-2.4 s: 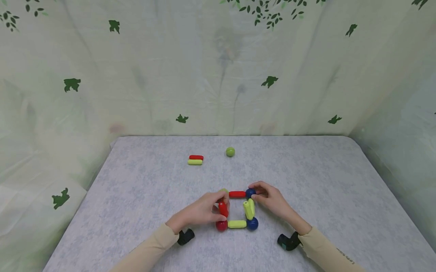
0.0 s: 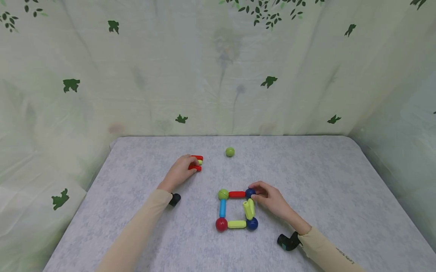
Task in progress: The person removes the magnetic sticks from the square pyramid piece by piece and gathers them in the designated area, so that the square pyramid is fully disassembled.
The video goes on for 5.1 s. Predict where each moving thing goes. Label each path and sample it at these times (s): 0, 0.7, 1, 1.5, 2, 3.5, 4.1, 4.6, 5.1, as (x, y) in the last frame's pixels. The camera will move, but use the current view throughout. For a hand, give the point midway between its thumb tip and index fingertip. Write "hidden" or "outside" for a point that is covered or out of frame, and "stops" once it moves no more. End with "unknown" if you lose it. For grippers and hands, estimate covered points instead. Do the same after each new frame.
yellow magnetic stick: (248, 210) (248, 210) (248, 210) (248, 210) (248, 210) (240, 216) (233, 205) (218, 191) (198, 177)
left hand: (191, 169) (192, 167) (197, 170) (217, 186) (238, 205) (238, 217) (232, 208) (215, 193) (195, 178)

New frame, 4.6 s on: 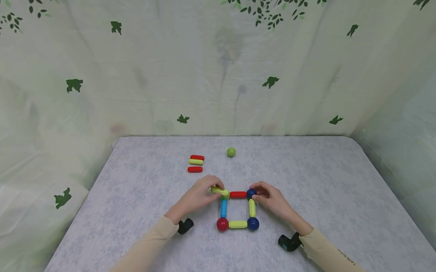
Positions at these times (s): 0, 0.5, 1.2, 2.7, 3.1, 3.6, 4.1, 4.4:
yellow magnetic stick: (219, 191) (199, 177) (195, 173) stops
green magnetic ball: (225, 195) (225, 195) (225, 195) (225, 195) (225, 195) (223, 194) (222, 189) (223, 180)
left hand: (216, 193) (196, 178) (190, 172) (220, 196) (221, 196) (220, 197) (219, 190) (220, 182)

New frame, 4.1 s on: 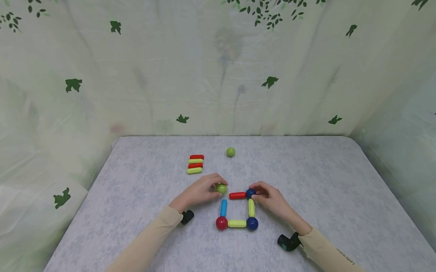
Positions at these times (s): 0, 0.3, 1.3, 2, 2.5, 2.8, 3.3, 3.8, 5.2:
green magnetic ball: (221, 189) (223, 180) (227, 161) stops
red magnetic stick: (237, 196) (237, 196) (237, 196) (237, 196) (237, 196) (237, 196) (237, 196) (237, 195) (229, 189)
left hand: (218, 190) (220, 182) (223, 161) (223, 158) (218, 160) (218, 168) (223, 184) (231, 194) (224, 189)

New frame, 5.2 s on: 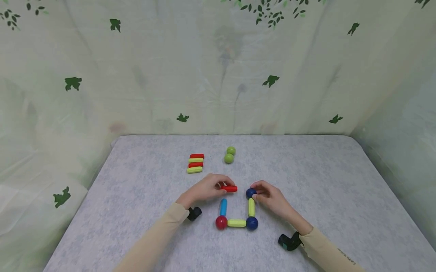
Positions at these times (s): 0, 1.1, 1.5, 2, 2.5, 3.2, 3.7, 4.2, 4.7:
red magnetic stick: (230, 188) (198, 177) (194, 176) stops
left hand: (224, 189) (192, 177) (188, 177) (187, 175) (193, 178) (214, 203) (219, 212) (217, 214) (218, 207)

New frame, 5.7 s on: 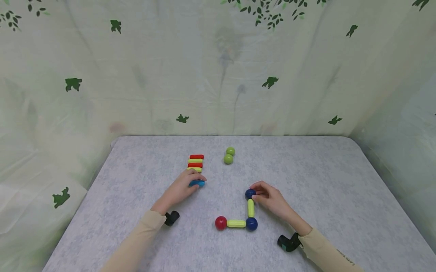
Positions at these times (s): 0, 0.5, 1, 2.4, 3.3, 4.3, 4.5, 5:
red magnetic ball: (221, 223) (221, 223) (221, 223) (221, 223) (221, 222) (219, 184) (221, 176) (221, 157)
left hand: (196, 184) (191, 182) (191, 181) (218, 223) (221, 225) (218, 185) (219, 177) (218, 158)

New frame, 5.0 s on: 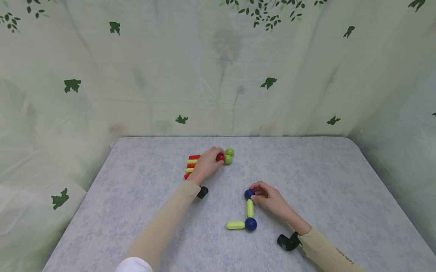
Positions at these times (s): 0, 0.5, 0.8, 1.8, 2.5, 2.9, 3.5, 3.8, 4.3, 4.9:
yellow magnetic stick: (235, 225) (235, 225) (235, 225) (235, 225) (235, 225) (236, 225) (237, 223) (237, 222) (235, 220) (223, 213)
left hand: (218, 158) (217, 155) (217, 154) (214, 176) (232, 220) (235, 228) (235, 225) (236, 224) (233, 222) (221, 214)

